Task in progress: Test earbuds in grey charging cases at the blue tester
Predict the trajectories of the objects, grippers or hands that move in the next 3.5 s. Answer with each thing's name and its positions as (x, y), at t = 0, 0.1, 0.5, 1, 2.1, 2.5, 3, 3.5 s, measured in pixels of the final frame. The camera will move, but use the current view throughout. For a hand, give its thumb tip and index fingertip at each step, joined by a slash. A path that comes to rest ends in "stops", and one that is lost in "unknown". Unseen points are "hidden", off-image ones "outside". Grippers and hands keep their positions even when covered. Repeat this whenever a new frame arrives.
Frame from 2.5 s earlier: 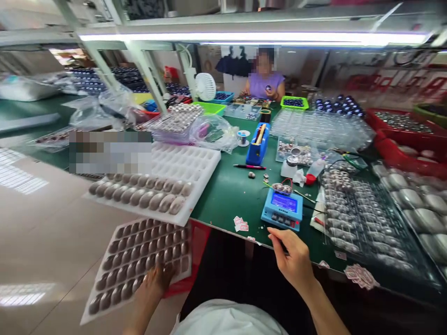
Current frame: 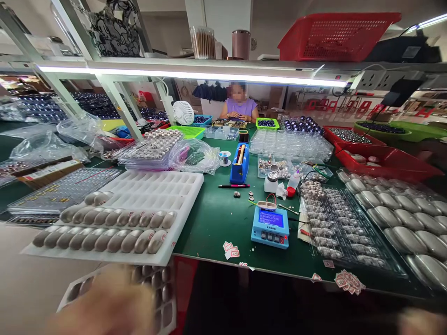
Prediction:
silver earbud: hidden hidden (240, 244) (229, 231) (224, 227) (224, 230) (223, 234) (222, 235)
silver earbud: hidden hidden (279, 249) (278, 258) (278, 256) (269, 252) (265, 257) (261, 255)

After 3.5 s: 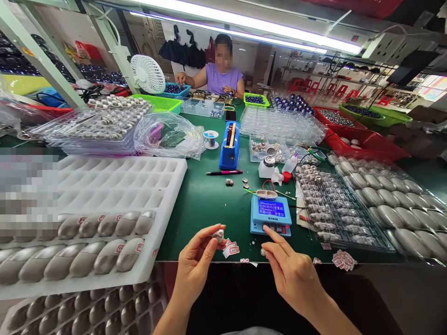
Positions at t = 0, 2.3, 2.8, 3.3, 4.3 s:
silver earbud: (219, 236) hidden hidden (332, 193) (322, 177)
silver earbud: (264, 251) hidden hidden (389, 217) (322, 182)

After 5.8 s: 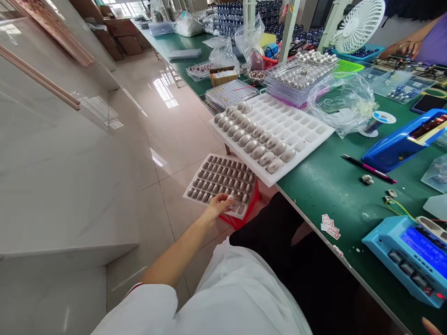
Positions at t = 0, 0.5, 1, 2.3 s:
grey charging case: (229, 200) (338, 243) (346, 240) (363, 226)
left hand: (236, 199)/(233, 200) (342, 239)/(330, 230) (351, 236)/(338, 231) (357, 235)/(361, 205)

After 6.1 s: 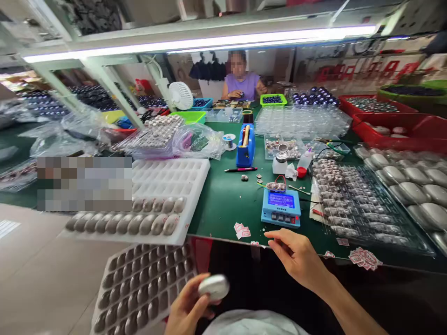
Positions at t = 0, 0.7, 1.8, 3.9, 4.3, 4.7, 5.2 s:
grey charging case: (214, 288) (263, 227) (259, 231) (128, 184) (133, 186) stops
silver earbud: hidden hidden hidden hidden hidden (262, 232) (231, 215)
silver earbud: hidden hidden hidden hidden hidden (267, 233) (236, 216)
left hand: (205, 289)/(209, 276) (259, 230)/(261, 218) (261, 237)/(250, 216) (133, 181)/(129, 173) (141, 184)/(136, 181) (205, 216)/(208, 204) (224, 222)/(226, 210)
right hand: (272, 242)/(265, 238) (269, 220)/(261, 217) (267, 232)/(259, 217) unknown

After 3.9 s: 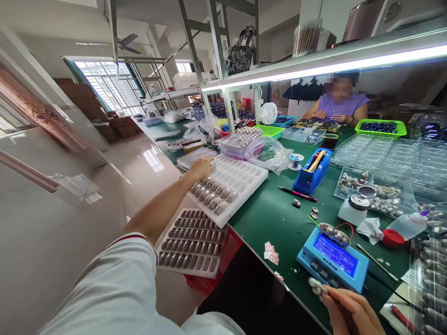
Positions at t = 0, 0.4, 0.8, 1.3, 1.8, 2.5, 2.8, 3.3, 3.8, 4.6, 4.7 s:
pair of silver earbuds: (335, 233) (335, 233) (335, 233) (335, 233) (332, 229) outside hidden hidden hidden hidden hidden
silver earbud: hidden hidden (292, 270) (266, 231) (268, 231) (268, 231) (268, 231) (269, 232) (268, 231) (307, 231) (332, 228)
silver earbud: hidden hidden (297, 275) (271, 234) (275, 238) (275, 238) (275, 238) (275, 238) (275, 238) (347, 245) (340, 232)
left hand: (214, 167)/(214, 161) (217, 171)/(215, 167) (245, 216)/(251, 207) (258, 231)/(264, 222) (258, 230)/(263, 223) (258, 232)/(260, 223) (260, 230)/(263, 224) (267, 232)/(273, 226) (265, 231)/(271, 228) (303, 230)/(309, 232) (326, 226)/(333, 226)

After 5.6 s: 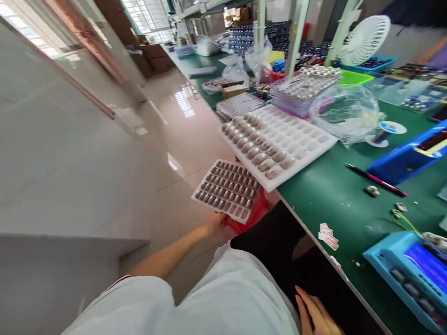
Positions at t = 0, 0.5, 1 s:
left hand: (232, 222)/(231, 220) (228, 207)/(228, 203) (339, 257)/(349, 254)
right hand: (298, 302)/(296, 287) (297, 296)/(290, 282) outside/(420, 331)

